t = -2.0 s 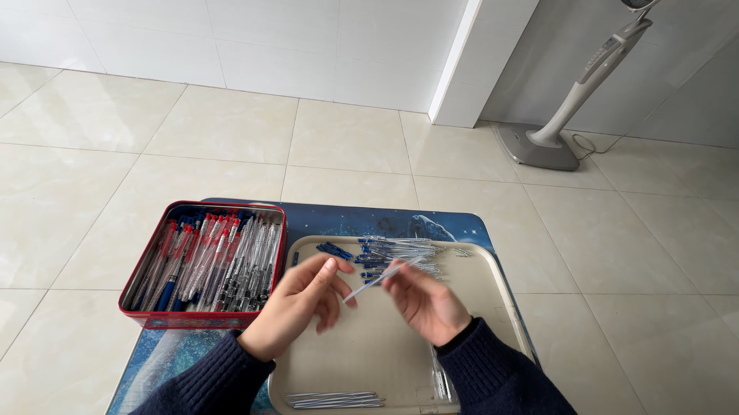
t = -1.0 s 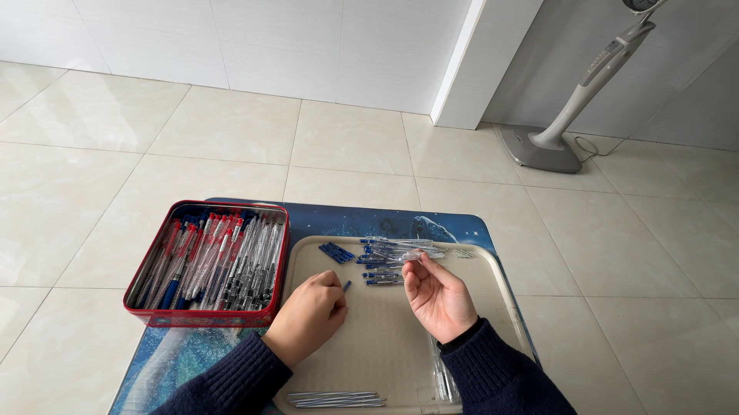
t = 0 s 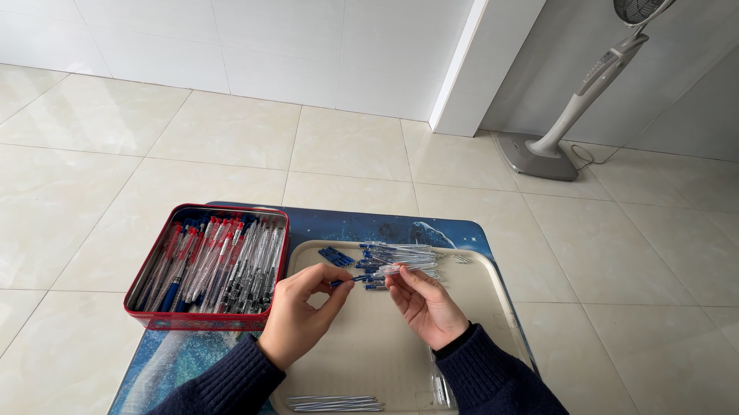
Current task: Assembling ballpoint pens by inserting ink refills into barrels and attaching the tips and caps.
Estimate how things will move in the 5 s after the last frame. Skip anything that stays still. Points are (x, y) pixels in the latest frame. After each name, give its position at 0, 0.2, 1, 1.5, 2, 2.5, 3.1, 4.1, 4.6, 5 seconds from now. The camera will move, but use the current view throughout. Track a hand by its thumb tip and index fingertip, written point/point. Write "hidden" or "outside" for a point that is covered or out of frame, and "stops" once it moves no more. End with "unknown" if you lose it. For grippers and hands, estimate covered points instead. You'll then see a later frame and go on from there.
blue pen cap: (359, 279) (362, 281) (361, 285) (370, 289) (375, 292) (371, 287) (371, 291) (374, 290) (378, 271) (375, 271)
left hand: (348, 284)/(347, 284) (351, 287)/(349, 286) (350, 286)/(368, 276) (358, 290)/(373, 287) (365, 300)/(371, 293) (361, 298)/(370, 287) (359, 297)/(371, 288) (361, 297)/(369, 288) (343, 266)/(358, 264) (363, 316)/(362, 309)
right hand: (403, 272)/(398, 269) (401, 273)/(395, 268) (392, 287)/(384, 279) (387, 290)/(379, 283) (386, 282)/(384, 285) (395, 274)/(381, 280) (389, 280)/(381, 283) (390, 284)/(382, 285) (406, 266)/(393, 267) (414, 266)/(414, 270)

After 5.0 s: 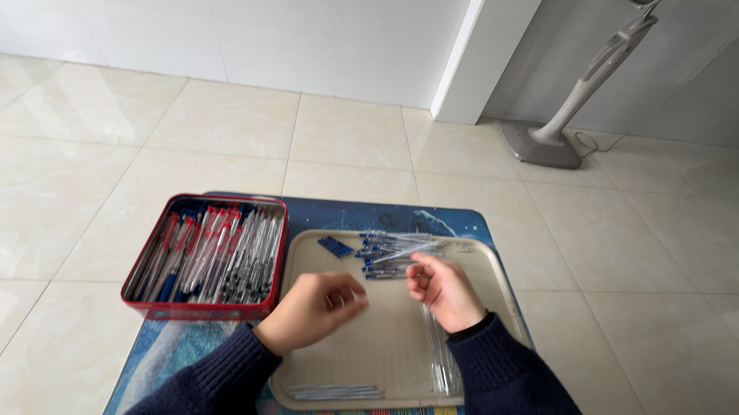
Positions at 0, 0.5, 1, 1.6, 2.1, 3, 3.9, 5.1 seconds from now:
thin ink refill: hidden hidden hidden (359, 344) (359, 335) (358, 339) (361, 333) (345, 319)
clear pen barrel: hidden (465, 342) (465, 342) (465, 342) hidden hidden (473, 338) (405, 267)
left hand: (364, 307)/(362, 301) (350, 393)/(345, 382) (345, 383)/(342, 385) (358, 350)/(355, 348) (373, 326)/(385, 272) (372, 327)/(393, 287) (376, 324)/(373, 327) (370, 302)/(371, 317)
right hand: (415, 256)/(415, 261) (481, 248)/(476, 249) (467, 255)/(459, 251) (477, 256)/(473, 259) (393, 283)/(390, 290) (387, 299)/(381, 298) (469, 343)/(484, 352) (412, 257)/(406, 263)

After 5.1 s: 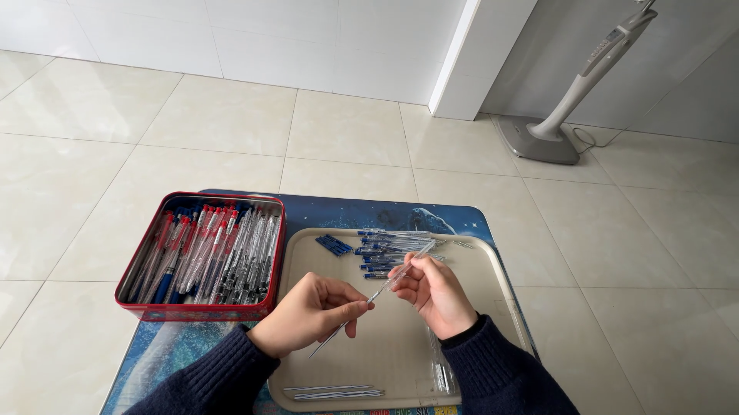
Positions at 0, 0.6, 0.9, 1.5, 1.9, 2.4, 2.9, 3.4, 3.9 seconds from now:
clear pen barrel: (405, 267) (415, 262) (416, 260) (418, 258) (409, 262) (409, 262) (404, 275) stops
blue pen cap: hidden hidden hidden (351, 269) (356, 263) (364, 268) (378, 291) (376, 286) (374, 282)
left hand: (370, 304)/(372, 319) (346, 275)/(351, 266) (330, 269)/(339, 260) (344, 271)/(345, 272) (345, 260)/(345, 259) (356, 275)/(351, 271) (368, 297)/(383, 284) (369, 294)/(385, 278) (363, 290)/(381, 278)
right hand: (412, 257)/(407, 263) (417, 257)/(414, 257) (423, 254)/(416, 253) (419, 255)/(416, 257) (409, 261)/(406, 257) (407, 262)/(404, 259) (397, 278)/(392, 276) (395, 275)/(394, 269) (396, 274)/(387, 269)

